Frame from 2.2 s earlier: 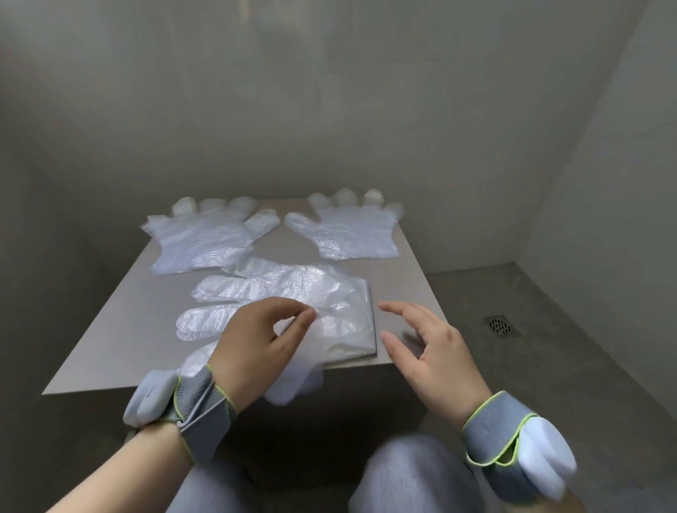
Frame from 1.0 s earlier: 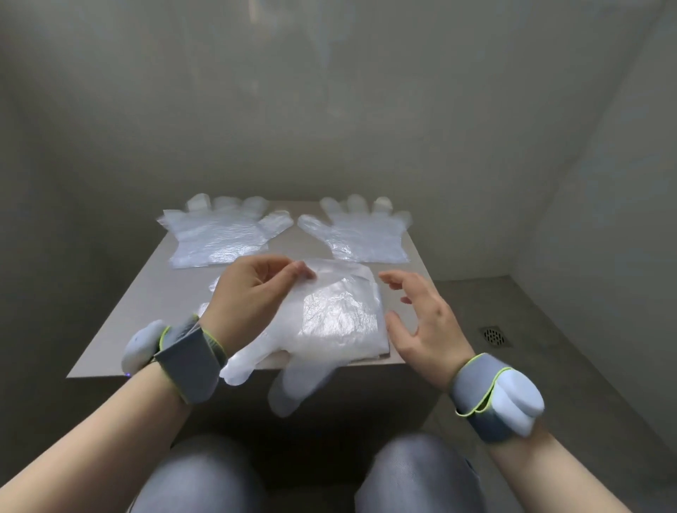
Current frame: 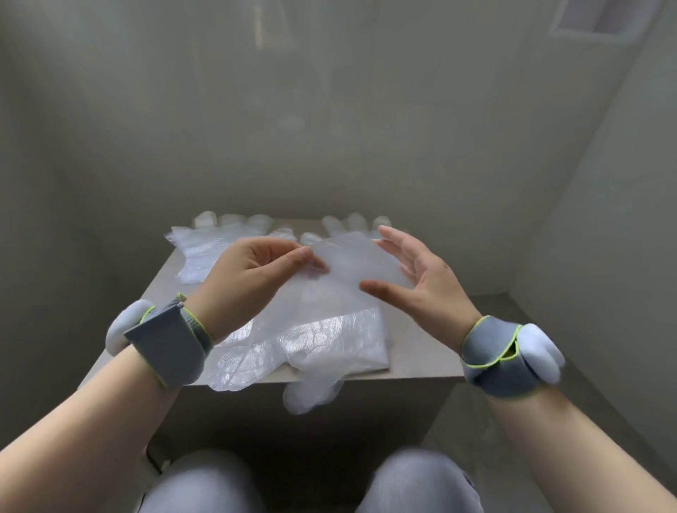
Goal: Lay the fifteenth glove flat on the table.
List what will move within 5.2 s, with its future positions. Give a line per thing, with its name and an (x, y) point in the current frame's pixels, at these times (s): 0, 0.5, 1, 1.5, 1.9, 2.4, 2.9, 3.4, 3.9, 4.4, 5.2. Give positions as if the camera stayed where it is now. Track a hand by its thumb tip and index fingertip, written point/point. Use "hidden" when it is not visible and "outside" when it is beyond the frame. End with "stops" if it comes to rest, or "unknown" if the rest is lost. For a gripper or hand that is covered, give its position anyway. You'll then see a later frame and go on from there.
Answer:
clear disposable plastic glove: (312, 296) (346, 246) (402, 179) (378, 161) (368, 241) (361, 249) (359, 252) (361, 250) (365, 254) stops
left hand: (312, 249)/(327, 265) (324, 209)/(321, 214) (325, 163)/(332, 176) (313, 157)/(337, 195) (341, 217)/(331, 235) (326, 235)/(330, 231) (323, 244)/(318, 231) (351, 256)/(339, 247) (353, 261)/(341, 249) (351, 264)/(339, 247) (351, 266)/(339, 247)
right hand: (362, 284)/(374, 231) (386, 189)/(386, 210) (427, 140)/(425, 147) (373, 181)/(379, 191) (367, 260)/(366, 264) (372, 263)/(368, 267) (377, 263)/(379, 271) (373, 268)/(374, 276) (394, 242)/(389, 246) (416, 241)/(411, 238) (397, 229)/(407, 220)

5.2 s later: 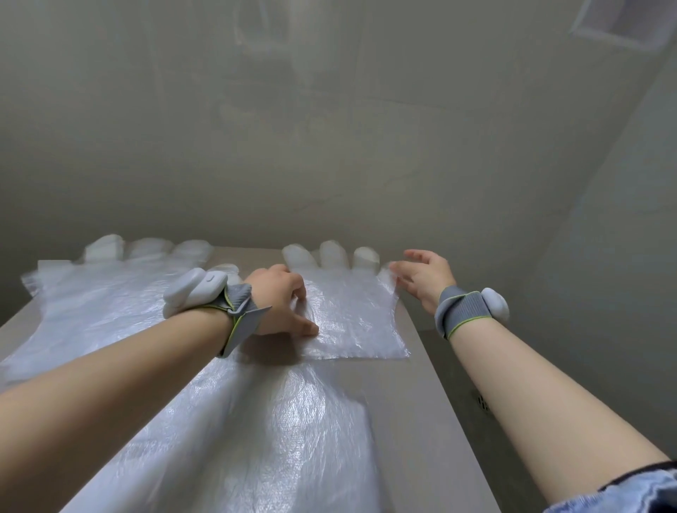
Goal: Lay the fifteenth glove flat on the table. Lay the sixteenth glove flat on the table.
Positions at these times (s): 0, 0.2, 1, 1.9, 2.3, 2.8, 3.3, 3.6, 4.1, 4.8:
clear disposable plastic glove: (259, 442) (259, 442) (259, 442) (259, 442) (265, 470) (256, 485) (122, 478) (51, 468) (9, 492) outside
left hand: (322, 328)/(306, 295) (321, 326)/(307, 294) (320, 279)/(311, 274) outside outside (235, 499)/outside outside/(88, 496) unknown
right hand: (389, 266)/(402, 253) (387, 259)/(401, 238) (403, 301)/(394, 272) outside outside outside (240, 471)/(304, 326) (168, 394)/(179, 355) (49, 360)/(30, 393) outside

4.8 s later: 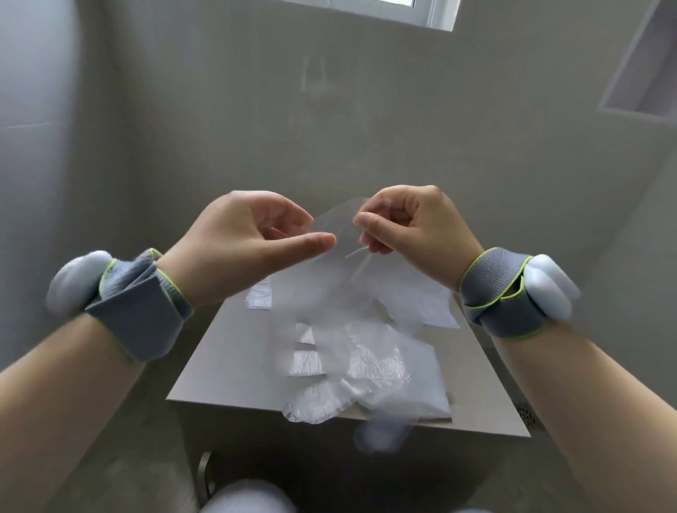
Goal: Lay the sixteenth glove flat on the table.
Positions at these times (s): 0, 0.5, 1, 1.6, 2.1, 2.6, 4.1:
clear disposable plastic glove: (323, 286) (318, 276) (337, 233) (296, 247) (290, 263) (285, 278) (291, 282)
left hand: (344, 241)/(322, 227) (311, 210)/(312, 217) (303, 167)/(305, 174) (248, 229)/(249, 236) (262, 273)/(248, 256) (259, 283)/(249, 264) (278, 296)/(280, 295)
right hand: (360, 214)/(360, 224) (380, 246)/(384, 237) (361, 275)/(341, 314) (338, 240)/(337, 238) (320, 243)/(320, 241) (309, 248)/(309, 243) (315, 252)/(313, 241)

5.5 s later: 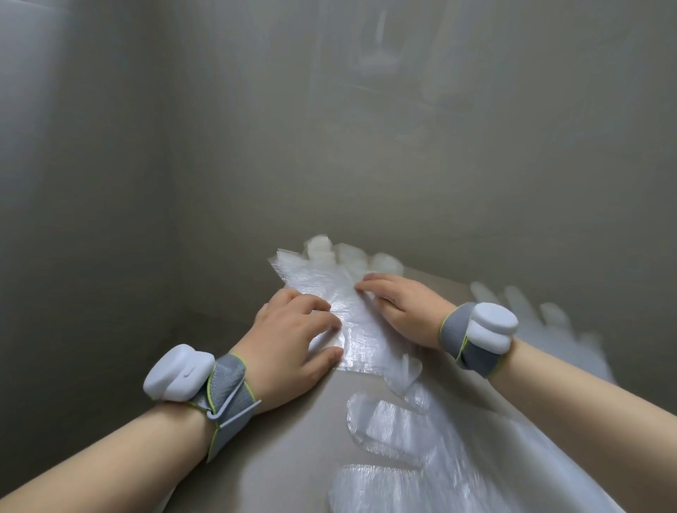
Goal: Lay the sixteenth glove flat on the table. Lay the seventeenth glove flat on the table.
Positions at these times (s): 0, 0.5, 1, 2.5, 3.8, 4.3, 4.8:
right hand: (377, 296)/(355, 284) (318, 257)/(310, 241) (336, 254)/(326, 238) (330, 265)/(337, 264) (340, 258)/(325, 255) (383, 307)/(369, 296) (471, 363)/(447, 351)

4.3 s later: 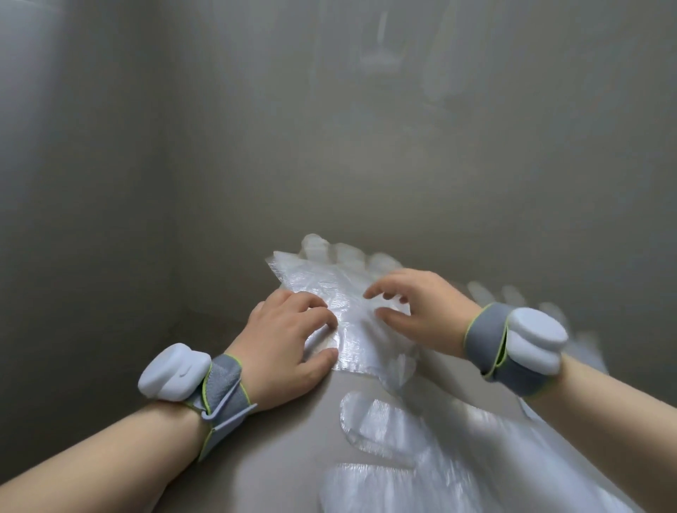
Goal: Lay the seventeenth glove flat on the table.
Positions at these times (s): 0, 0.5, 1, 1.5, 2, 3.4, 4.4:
clear disposable plastic glove: (465, 465) (465, 465) (465, 465) (465, 465) (479, 495) outside (616, 273)
left hand: (337, 347)/(338, 328) (341, 339)/(339, 326) outside/(479, 437) outside outside outside (565, 266)/(550, 304)
right hand: (378, 307)/(364, 295) (464, 362)/(440, 350) outside outside outside outside outside

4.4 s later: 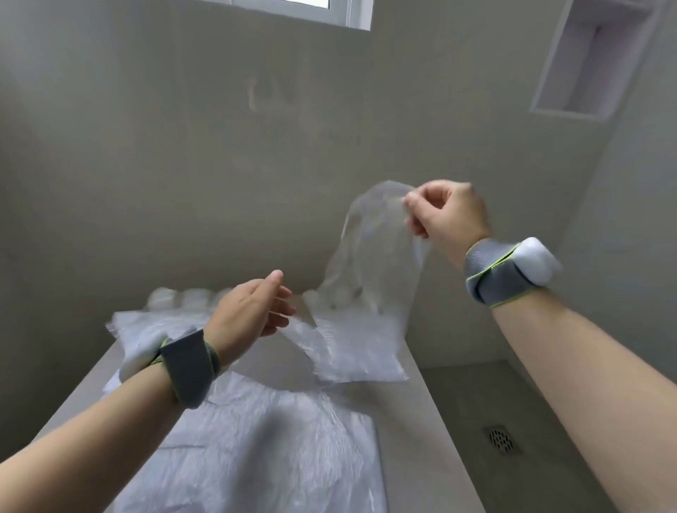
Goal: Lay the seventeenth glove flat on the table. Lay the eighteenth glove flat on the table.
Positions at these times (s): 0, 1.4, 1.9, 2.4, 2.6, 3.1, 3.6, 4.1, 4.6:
clear disposable plastic glove: (372, 259) (348, 330) (346, 333) (344, 332) (346, 333) (345, 334) (346, 336) (350, 341) (350, 341)
left hand: (278, 269)/(292, 296) (290, 324)/(277, 348) (307, 357)/(310, 329) (305, 355)/(310, 344) (309, 354)/(323, 334) (332, 351)/(312, 361) (328, 373)/(316, 353) (335, 349)/(320, 338) (346, 499)/(337, 451)
right hand: (410, 198)/(408, 215) (363, 371)/(371, 377) (357, 383)/(365, 384) (352, 349)/(349, 354) (351, 367)/(360, 375) (359, 366)/(368, 379) (352, 368)/(345, 360) (386, 359)/(377, 340) (407, 461)/(393, 427)

